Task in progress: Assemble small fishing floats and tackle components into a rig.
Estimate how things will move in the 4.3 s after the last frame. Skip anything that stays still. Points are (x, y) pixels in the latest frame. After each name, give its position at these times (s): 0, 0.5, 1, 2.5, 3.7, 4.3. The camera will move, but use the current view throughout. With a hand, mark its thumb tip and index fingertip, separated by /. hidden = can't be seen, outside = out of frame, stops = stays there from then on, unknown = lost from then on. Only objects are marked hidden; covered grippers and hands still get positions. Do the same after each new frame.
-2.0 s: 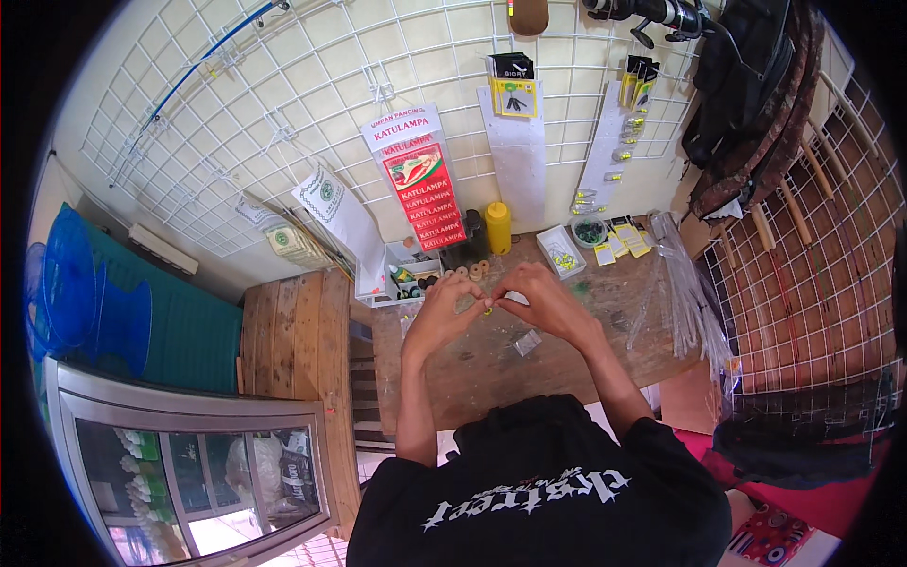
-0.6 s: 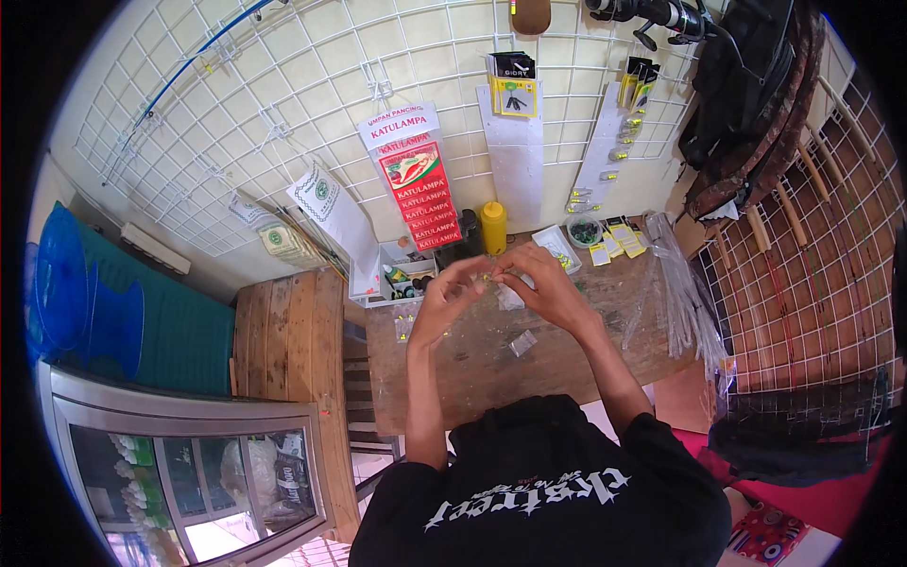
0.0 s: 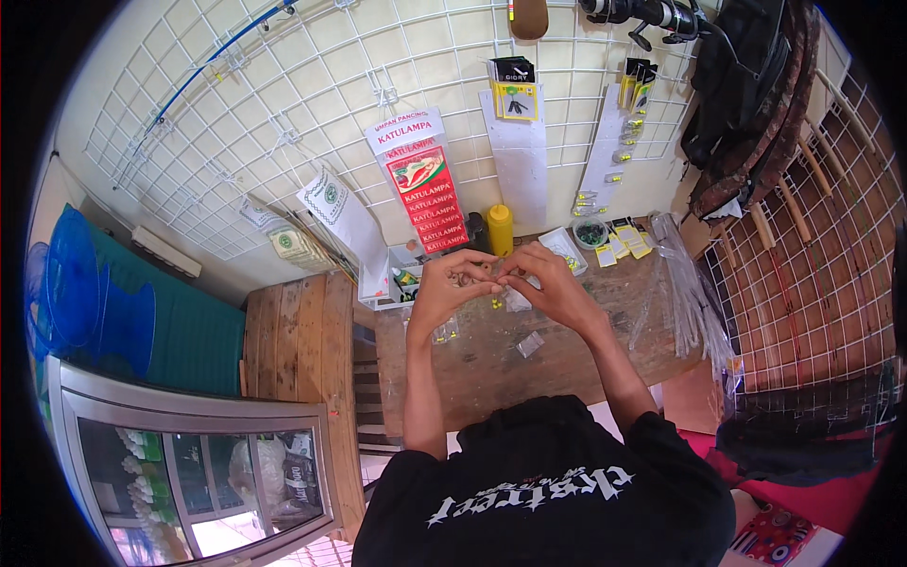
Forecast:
left hand: (495, 288)/(492, 260) (493, 289)/(485, 259) (496, 292)/(497, 281) (480, 280)/(478, 278) (487, 294)/(486, 290) (485, 299)/(481, 293)

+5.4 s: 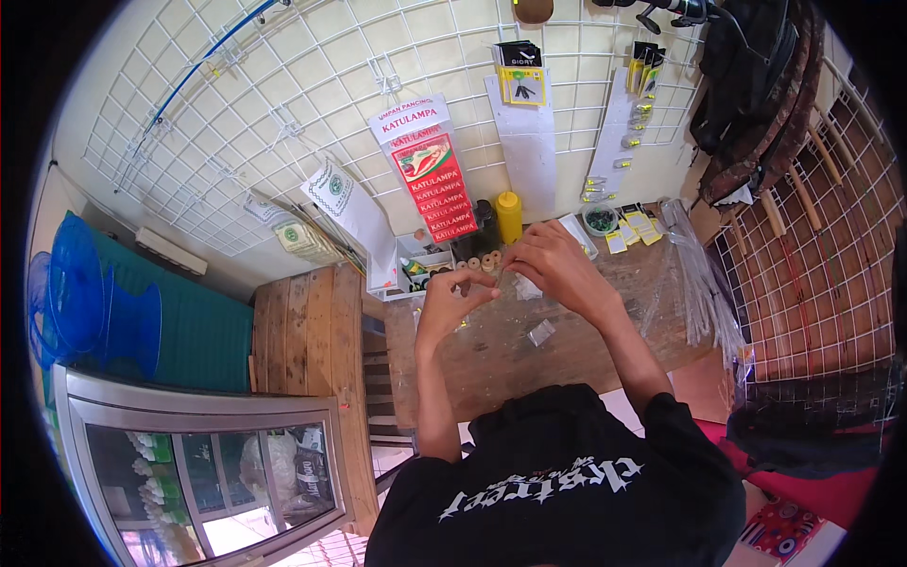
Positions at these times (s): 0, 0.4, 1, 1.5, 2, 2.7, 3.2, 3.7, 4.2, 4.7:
fishing rig with yellow beads: (496, 293) (499, 285) (497, 281) (488, 275) (492, 270) (489, 284) (486, 284) (484, 285) (485, 284) (483, 274)
left hand: (494, 293)/(488, 285) (500, 286)/(495, 269) (493, 277)/(489, 271) (485, 259)/(471, 243) (487, 256)/(472, 244) (480, 256)/(469, 246) stops
right hand: (518, 267)/(518, 262) (508, 273)/(507, 265) (517, 260)/(518, 252) (504, 267)/(507, 263) (500, 264)/(496, 260) (492, 272)/(490, 273) (490, 281)/(487, 280) (488, 283)/(482, 282) (491, 282)/(488, 281) (488, 277)/(486, 273)

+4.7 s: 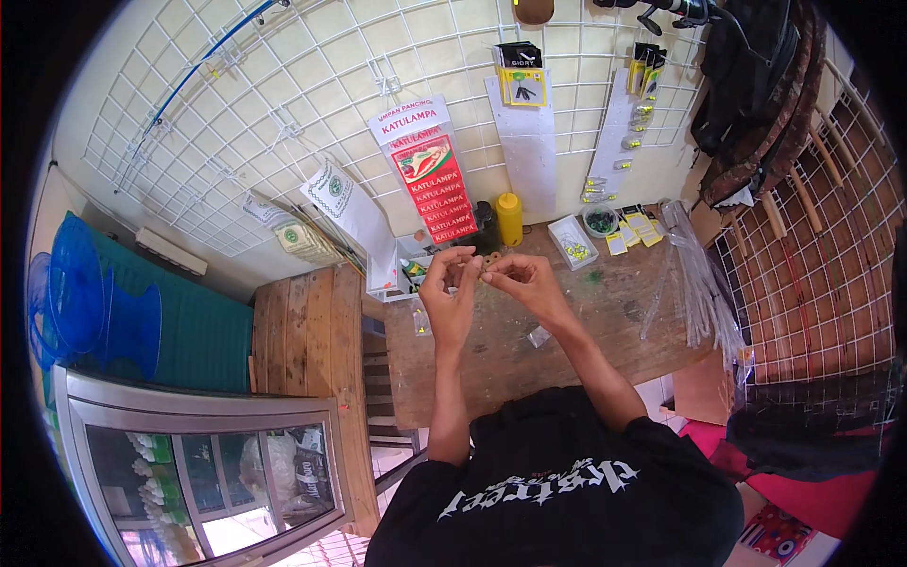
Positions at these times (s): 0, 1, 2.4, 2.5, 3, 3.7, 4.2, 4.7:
fishing rig with yellow beads: (482, 276) (491, 270) (490, 280) (491, 281) (510, 291) (561, 315) (595, 341) (600, 329)
left hand: (474, 261)/(467, 252) (489, 255)/(481, 232) (491, 264)/(481, 248) (491, 265)/(482, 250) (503, 276)/(492, 267) (517, 322)/(508, 312) (549, 341)/(537, 322) (547, 334)/(539, 323)
right hand: (487, 279)/(485, 276) (496, 261)/(479, 256) (496, 285)/(495, 278) (499, 283)/(497, 276) (515, 298)/(514, 296) (562, 314)/(562, 314) (594, 342)/(596, 344) (600, 331)/(601, 331)

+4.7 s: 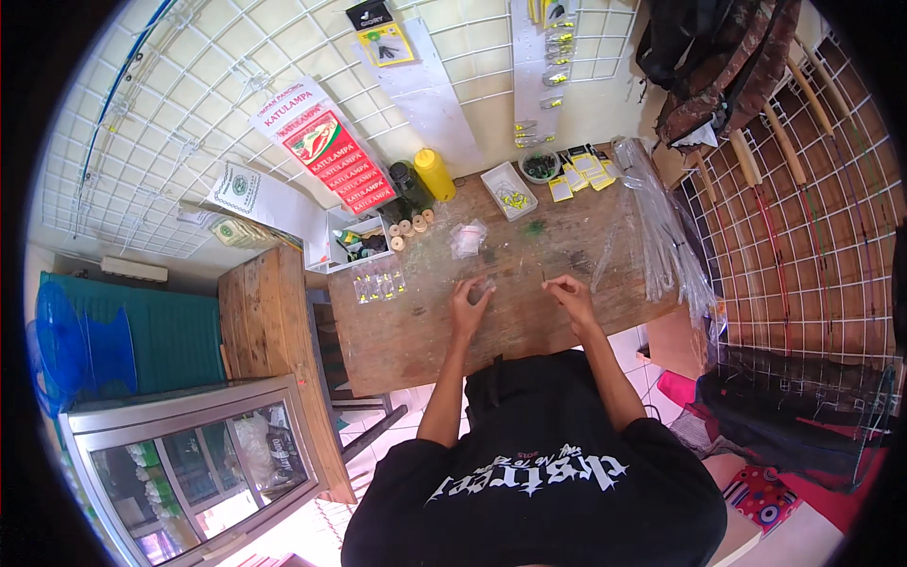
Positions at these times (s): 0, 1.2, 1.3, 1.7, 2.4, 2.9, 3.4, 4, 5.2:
fishing rig with yellow beads: (544, 283) (515, 234) (516, 234) (521, 225) (520, 239) (522, 247) (520, 248) (521, 251) (526, 264)
small clear plastic bag: (482, 289) (513, 249) (515, 249) (518, 239) (525, 231) (527, 237) (525, 240) (526, 243) (533, 255)
left hand: (490, 290)/(481, 278) (517, 255)/(506, 229) (518, 253)/(507, 226) (517, 245)/(509, 220) (503, 239)/(508, 205) (507, 243)/(515, 205) (514, 240)/(516, 205) (517, 242)/(520, 207) (514, 245)/(526, 223)
right hand: (544, 285)/(546, 286) (521, 238)/(517, 234) (522, 237)/(518, 232) (527, 232)/(523, 225) (541, 223)/(532, 206) (545, 227)/(543, 222) (544, 236)/(537, 231) (548, 232)/(544, 233) (554, 231)/(545, 236)

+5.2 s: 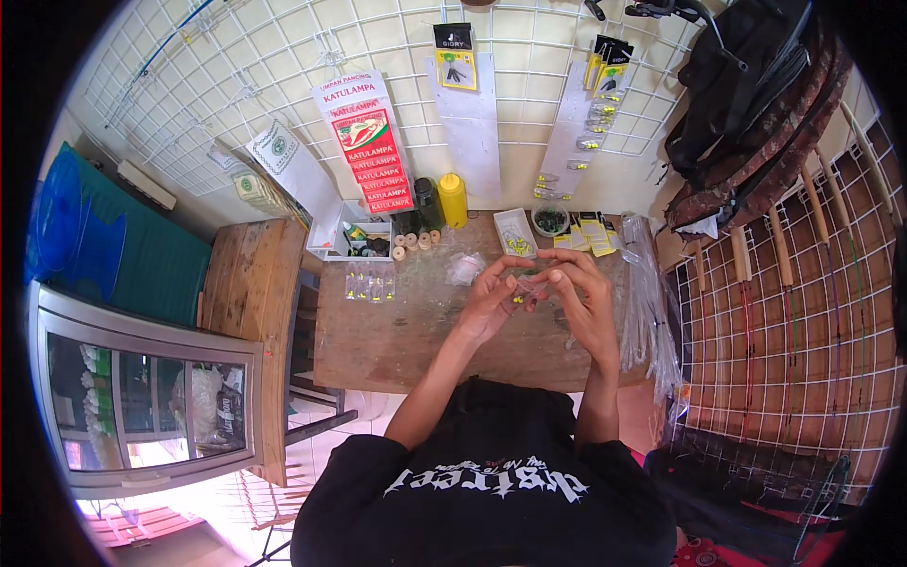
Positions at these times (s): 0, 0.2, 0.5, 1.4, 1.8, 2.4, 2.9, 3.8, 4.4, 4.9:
fishing rig with yellow beads: (517, 299) (519, 303) (521, 305) (516, 281) (516, 280) (516, 274) (514, 283) (514, 284) (507, 296) (501, 306)
small clear plastic bag: (527, 291) (529, 294) (527, 295) (525, 273) (525, 274) (523, 276) (527, 282) (527, 282) (524, 284) (503, 296)
left hand: (512, 278)/(527, 264) (516, 282)/(530, 267) (516, 281)/(531, 274) (517, 258)/(530, 264) (517, 256)/(531, 262) (540, 293)/(533, 256) (543, 300)/(541, 261) (542, 298)/(537, 263) (522, 299)/(516, 276) (496, 292)/(483, 276)
right hand: (551, 275)/(542, 278) (552, 279)/(541, 283) (539, 288)/(537, 285) (542, 275)/(539, 268) (544, 278)/(542, 270) (548, 276)/(546, 272) (557, 273)/(539, 278) (552, 278)/(544, 274) (537, 290)/(538, 287) (515, 292)/(522, 281)

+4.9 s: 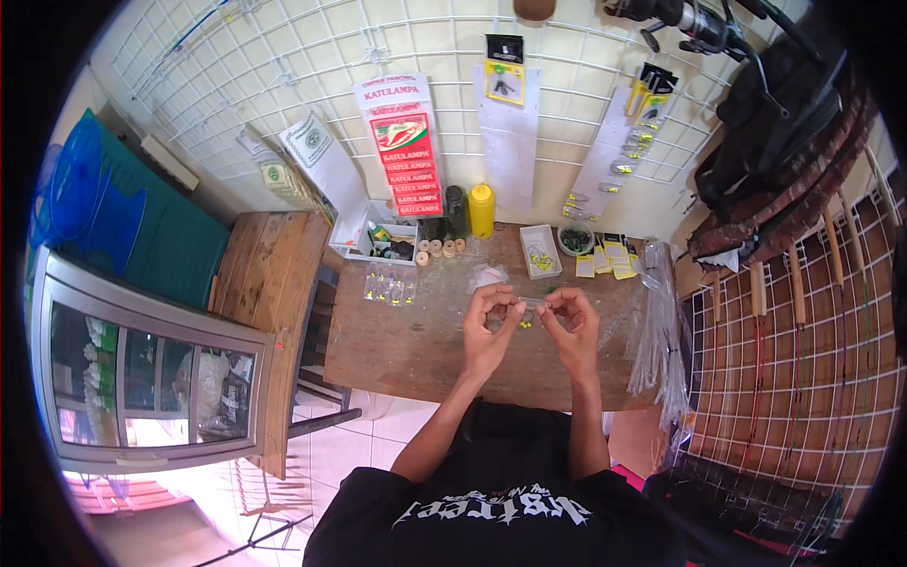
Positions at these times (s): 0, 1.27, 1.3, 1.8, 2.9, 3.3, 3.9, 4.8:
fishing rig with yellow beads: (526, 323) (384, 317) (381, 315) (372, 312) stops
small clear plastic bag: (529, 313) (383, 309) (380, 310) (373, 304) stops
left hand: (521, 308)/(509, 291) (392, 313)/(386, 303) (389, 315)/(385, 307) (377, 310)/(375, 308) (401, 318)/(397, 302) (459, 328)/(458, 313) (497, 297)/(498, 276) (507, 301)/(497, 283)
right hand: (539, 310)/(547, 300) (406, 309)/(406, 307) (402, 308)/(402, 307) (394, 309)/(393, 306) (453, 328)/(453, 324) (524, 356)/(526, 351) (555, 361)/(556, 357) (538, 342)/(539, 336)

